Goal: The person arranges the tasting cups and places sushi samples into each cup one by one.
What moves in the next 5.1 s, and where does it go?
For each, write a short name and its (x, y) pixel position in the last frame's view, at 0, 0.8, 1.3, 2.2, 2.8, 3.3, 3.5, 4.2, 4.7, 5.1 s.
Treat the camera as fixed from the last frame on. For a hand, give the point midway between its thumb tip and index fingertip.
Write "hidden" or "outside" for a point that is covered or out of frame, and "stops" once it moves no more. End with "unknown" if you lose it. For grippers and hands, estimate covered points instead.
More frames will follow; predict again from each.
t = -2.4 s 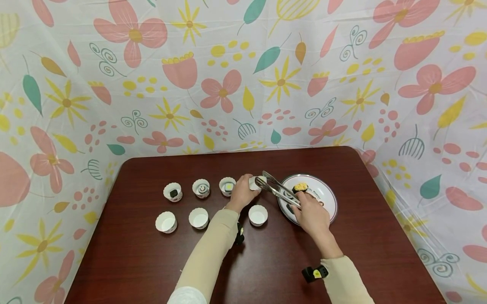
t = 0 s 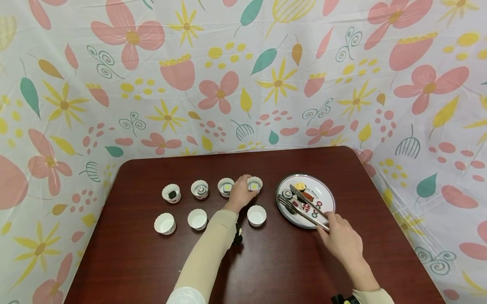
metal serving tongs: (306, 210) (313, 219) (313, 220) (312, 221) (313, 221) (314, 220) (314, 220) (316, 218) stops
left hand: (262, 183) (262, 183) (263, 181) (261, 187) (229, 202) (192, 220) (180, 223) (173, 224) stops
right hand: (330, 221) (338, 234) stops

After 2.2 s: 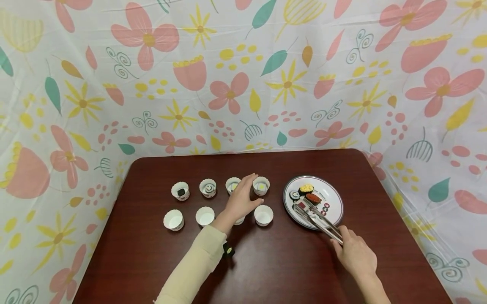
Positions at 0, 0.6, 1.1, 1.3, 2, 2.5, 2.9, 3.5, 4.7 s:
metal serving tongs: (320, 222) (320, 222) (321, 221) (322, 221) (323, 219) (321, 218) (321, 217) (319, 216) (298, 206)
square sushi roll with red center: (301, 207) (301, 207) (301, 207) (301, 207) (301, 207) (301, 202) (301, 201) (299, 200) (277, 192)
left hand: (268, 187) (237, 201) (200, 217) (189, 220) (181, 221) stops
right hand: (344, 237) (343, 236) (344, 236) (345, 236) (347, 235) (345, 233) (345, 233) (343, 232) (322, 218)

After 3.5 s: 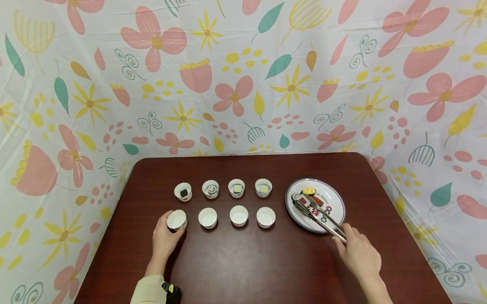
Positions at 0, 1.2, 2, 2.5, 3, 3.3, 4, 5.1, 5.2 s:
metal serving tongs: (322, 218) (300, 208) (275, 202) (260, 200) (244, 203) (234, 204) (217, 209) (196, 215) (195, 216)
square sushi roll with red center: (302, 202) (280, 194) (255, 190) (239, 191) (223, 195) (213, 197) (197, 204) (177, 213) (176, 214)
right hand: (346, 234) (325, 221) (299, 212) (285, 209) (270, 210) (261, 210) (245, 214) (223, 219) (223, 219)

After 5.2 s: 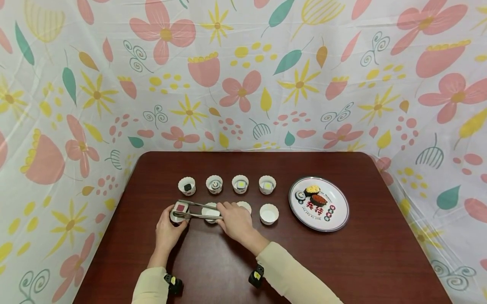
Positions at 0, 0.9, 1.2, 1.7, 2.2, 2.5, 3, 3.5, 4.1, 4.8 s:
metal serving tongs: (199, 211) (197, 212) (199, 212) (209, 210) (233, 204) (250, 201) (276, 199) (304, 203) (316, 208) (316, 209)
right hand: (226, 215) (223, 216) (225, 217) (234, 216) (259, 212) (274, 210) (298, 211) (325, 215) (339, 220) (340, 223)

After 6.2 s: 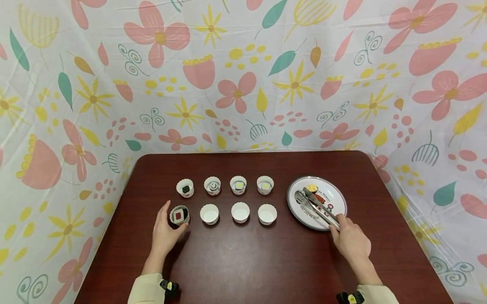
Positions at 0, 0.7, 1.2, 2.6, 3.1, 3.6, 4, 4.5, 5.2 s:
metal serving tongs: (318, 209) (319, 208) (319, 208) (307, 205) (295, 203) (279, 202) (265, 202) (250, 206) (233, 212)
round sushi roll with swirl pattern: (303, 196) (302, 194) (301, 193) (289, 190) (276, 189) (260, 191) (244, 192) (229, 197) (212, 207)
left hand: (186, 212) (203, 206) (216, 210) (218, 213) stops
right hand: (342, 223) (344, 221) (343, 221) (331, 218) (320, 216) (304, 215) (290, 213) (275, 215) (260, 220)

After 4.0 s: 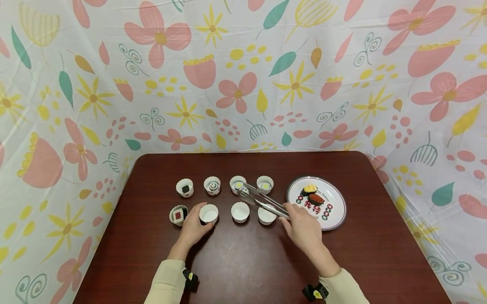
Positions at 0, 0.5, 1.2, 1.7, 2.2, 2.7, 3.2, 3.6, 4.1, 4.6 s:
metal serving tongs: (265, 202) (250, 206) (233, 212) (230, 215) (229, 216) (231, 216) (239, 214) (252, 214) (277, 209) (305, 209)
round sushi roll with swirl pattern: (244, 192) (229, 197) (212, 206) (209, 211) (209, 212) stops
right hand: (290, 213) (275, 215) (260, 220) (257, 222) (255, 224) (257, 224) (264, 222) (277, 222) (302, 221) (328, 221)

